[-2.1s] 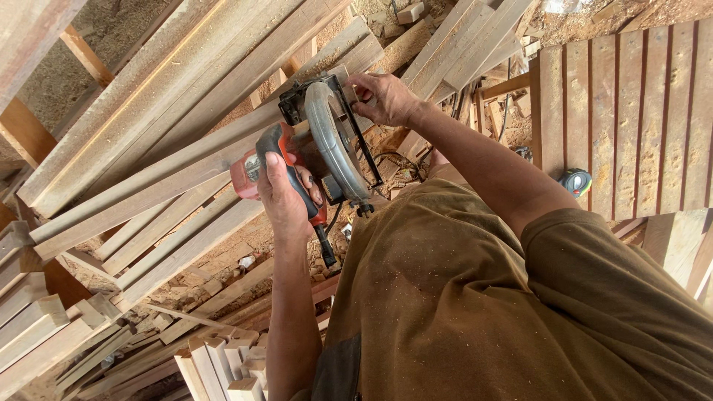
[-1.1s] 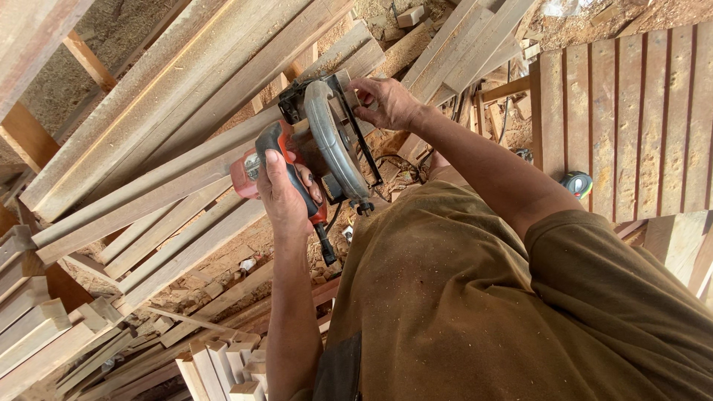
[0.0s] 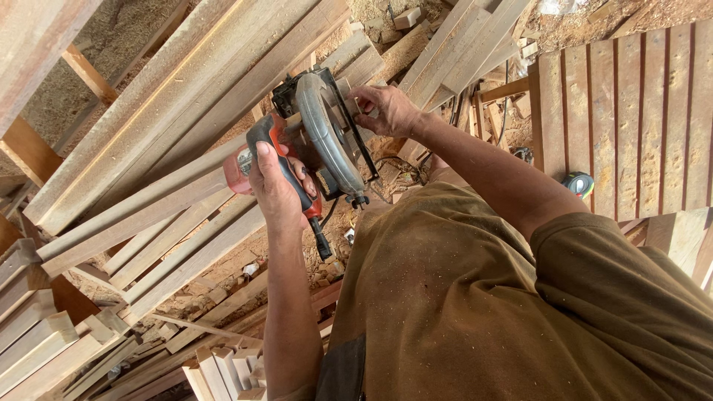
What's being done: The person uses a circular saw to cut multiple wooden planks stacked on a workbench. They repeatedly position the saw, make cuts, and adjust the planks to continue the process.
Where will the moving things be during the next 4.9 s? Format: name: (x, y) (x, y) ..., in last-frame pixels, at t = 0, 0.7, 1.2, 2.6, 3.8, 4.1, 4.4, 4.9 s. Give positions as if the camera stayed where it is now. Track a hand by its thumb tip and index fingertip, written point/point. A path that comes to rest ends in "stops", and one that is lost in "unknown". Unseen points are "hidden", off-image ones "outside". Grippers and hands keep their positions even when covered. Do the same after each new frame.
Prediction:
red and grey circular saw: (300, 145) (290, 113) (304, 160) (195, 220) (114, 314) (127, 303) (142, 292) (180, 264)
pair of long wooden planks: (200, 180) (202, 177) (204, 174) (183, 184) (326, 84) (323, 91) (318, 84) (313, 94)
left hand: (260, 147)/(285, 152) (234, 100)/(263, 113) (257, 161)/(282, 163) (132, 257)/(166, 215) (69, 350)/(104, 308) (82, 338)/(118, 297) (103, 321)/(137, 289) (145, 281)/(180, 259)
right hand: (357, 119)/(349, 96) (358, 118)/(348, 93) (353, 124)/(342, 97) (321, 141)/(292, 83) (320, 142)/(279, 97) (254, 198)/(220, 154) (280, 166)/(244, 125) (256, 177)/(238, 151)

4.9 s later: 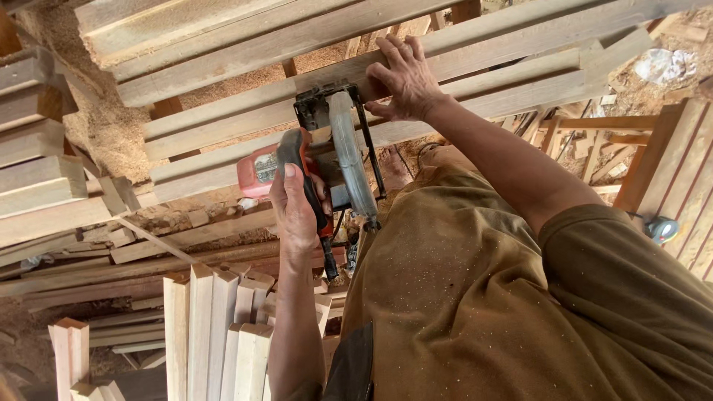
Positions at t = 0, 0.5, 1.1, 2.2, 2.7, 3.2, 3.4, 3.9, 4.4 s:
red and grey circular saw: (320, 163) (321, 147) (319, 143) (319, 135) (318, 130) (317, 122) (316, 117) (312, 97) (302, 100)
pair of long wooden planks: (490, 47) (474, 60) (479, 58) (482, 57) (483, 56) (485, 55) (486, 55) (490, 54) (483, 52)
left hand: (285, 165)/(311, 158) (282, 150)/(311, 140) (285, 150)/(304, 128) (284, 141)/(305, 118) (280, 134)/(306, 130) (279, 127)/(304, 119) (278, 120)/(304, 123) (271, 93)/(299, 101) (260, 100)/(291, 100)
right hand: (368, 108)/(369, 71) (369, 109)/(370, 77) (367, 110)/(371, 78) (369, 111)/(375, 79) stops

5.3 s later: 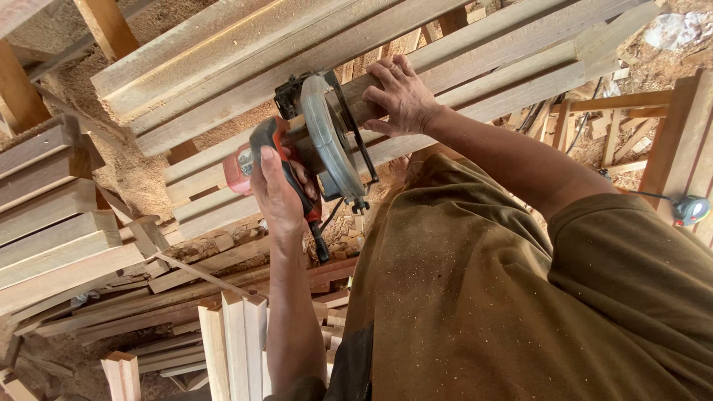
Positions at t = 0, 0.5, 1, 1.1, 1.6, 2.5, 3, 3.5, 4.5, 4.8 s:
red and grey circular saw: (302, 148) (284, 111) (262, 184) (259, 193) (231, 229) (148, 247) (144, 249) (173, 263) (222, 232) (220, 212)
pair of long wooden planks: (468, 53) (478, 50) (511, 30) (515, 22) (512, 7) outside outside outside hidden hidden
pair of long wooden planks: (278, 25) (278, 25) (278, 25) (278, 25) (278, 25) (278, 25) (278, 25) outside (273, 49) (252, 77)
left hand: (263, 147)/(288, 139) (240, 111)/(272, 117) (213, 213)/(234, 179) (205, 224)/(223, 189) (175, 271)/(195, 228) (105, 293)/(125, 261) (100, 295)/(127, 264) (130, 325)/(148, 282) (191, 255)/(210, 228) (182, 229)/(209, 206)
right hand: (367, 127)/(368, 97) (367, 127)/(369, 96) (504, 73)/outside (520, 64)/outside (512, 49)/outside outside (258, 42)/outside (285, 50)/(254, 5) (276, 135)/(271, 109) (281, 144)/(276, 116)

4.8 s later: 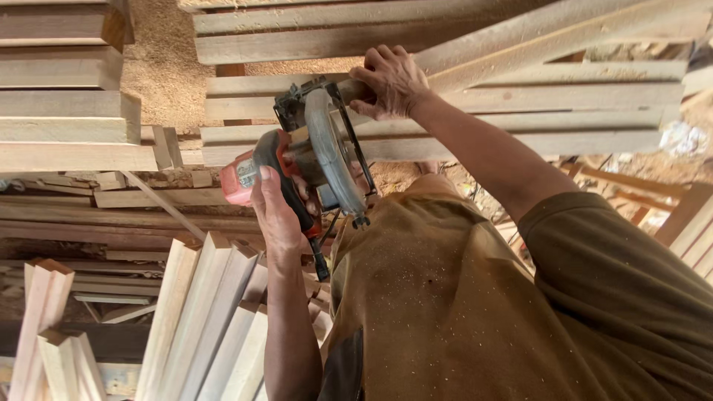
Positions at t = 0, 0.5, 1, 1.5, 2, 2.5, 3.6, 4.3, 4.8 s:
red and grey circular saw: (301, 159) (305, 145) (303, 144) (300, 141) (298, 138) (296, 136) (293, 127) (282, 123) (294, 146)
pair of long wooden planks: (501, 45) (482, 61) (491, 55) (504, 47) (503, 53) (503, 57) (505, 64) (501, 59) (504, 54)
left hand: (260, 163)/(287, 148) (255, 148)/(288, 132) (257, 147)/(286, 135) (259, 142)/(288, 133) (257, 143)/(281, 118) (255, 137)/(284, 135) (246, 125)/(279, 114) (233, 119)/(263, 101) (248, 145)/(270, 120)

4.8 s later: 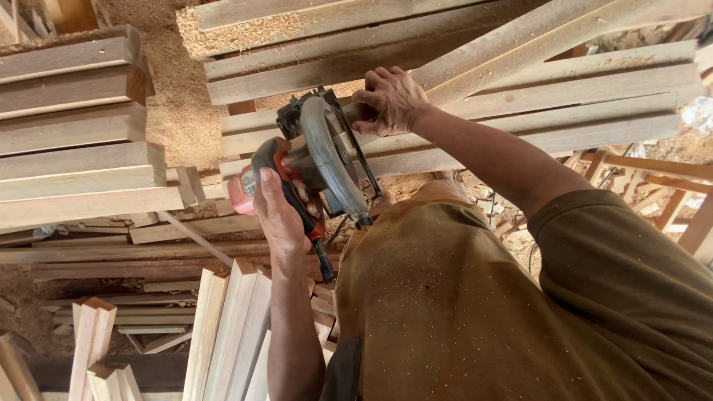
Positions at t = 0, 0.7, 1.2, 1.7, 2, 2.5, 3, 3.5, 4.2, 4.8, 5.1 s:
red and grey circular saw: (303, 165) (277, 122) (303, 182) (282, 142) (272, 126) (244, 227) (258, 226) (333, 199) (469, 148) (537, 139) (544, 142)
pair of long wooden planks: (501, 51) (499, 55) (497, 56) (501, 57) (507, 49) (486, 47) (436, 41) (377, 44) (358, 79) (395, 101) (404, 99)
left hand: (260, 168)/(278, 143) (228, 116)/(264, 114) (264, 189)/(272, 158) (230, 138)/(258, 122) (224, 132)/(250, 117) (195, 254)/(211, 219) (213, 258)/(232, 224) (288, 226)/(297, 192) (443, 142)/(451, 141) (524, 124)/(517, 134) (528, 121)/(519, 133)
right hand: (354, 129)/(357, 99) (354, 134)/(358, 105) (353, 132)/(356, 104) (355, 135)/(359, 107) (362, 135)/(357, 95) (466, 91)/(455, 36) (404, 45)/outside (584, 87)/(601, 22) (549, 102)/(551, 87) (533, 125)/(544, 99) (533, 125)/(545, 99)

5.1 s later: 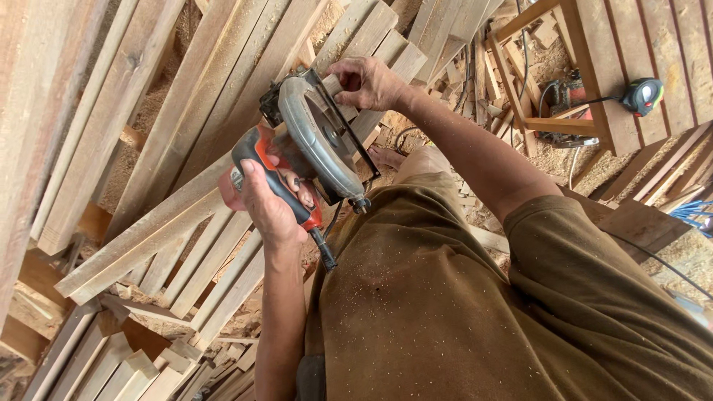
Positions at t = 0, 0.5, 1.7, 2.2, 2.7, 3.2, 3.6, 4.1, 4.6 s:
red and grey circular saw: (295, 150) (288, 148) (280, 134) (276, 124) (277, 115) (262, 114) (287, 157) (262, 122) (275, 150)
left hand: (240, 166)/(272, 162) (236, 164)/(263, 160) (229, 146)/(262, 147) (223, 133)/(257, 136) (213, 112)/(247, 124) (191, 118)/(229, 125) (237, 167)/(264, 161) (201, 120)/(237, 127) (218, 152)/(249, 155)

